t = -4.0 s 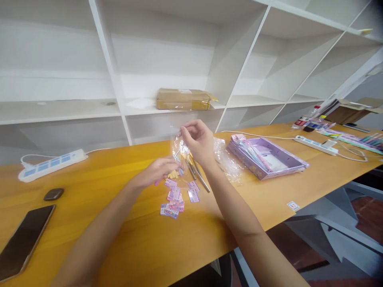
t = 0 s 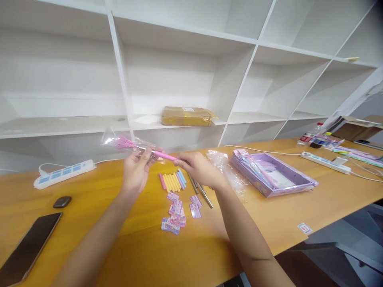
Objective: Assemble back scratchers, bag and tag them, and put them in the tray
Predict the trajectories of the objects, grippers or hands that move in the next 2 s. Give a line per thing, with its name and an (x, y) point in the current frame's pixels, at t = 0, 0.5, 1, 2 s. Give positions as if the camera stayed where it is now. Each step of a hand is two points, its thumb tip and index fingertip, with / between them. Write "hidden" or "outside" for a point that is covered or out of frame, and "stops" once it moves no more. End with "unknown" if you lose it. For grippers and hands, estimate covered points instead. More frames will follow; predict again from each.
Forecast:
pink back scratcher with metal shaft: (150, 151) (145, 151) (142, 151) (135, 144)
clear plastic sleeve bag: (129, 143) (119, 144) (128, 144) (125, 139)
left hand: (151, 148)/(155, 149) (156, 150)/(158, 152) (166, 156)/(169, 158) (163, 155)/(165, 158)

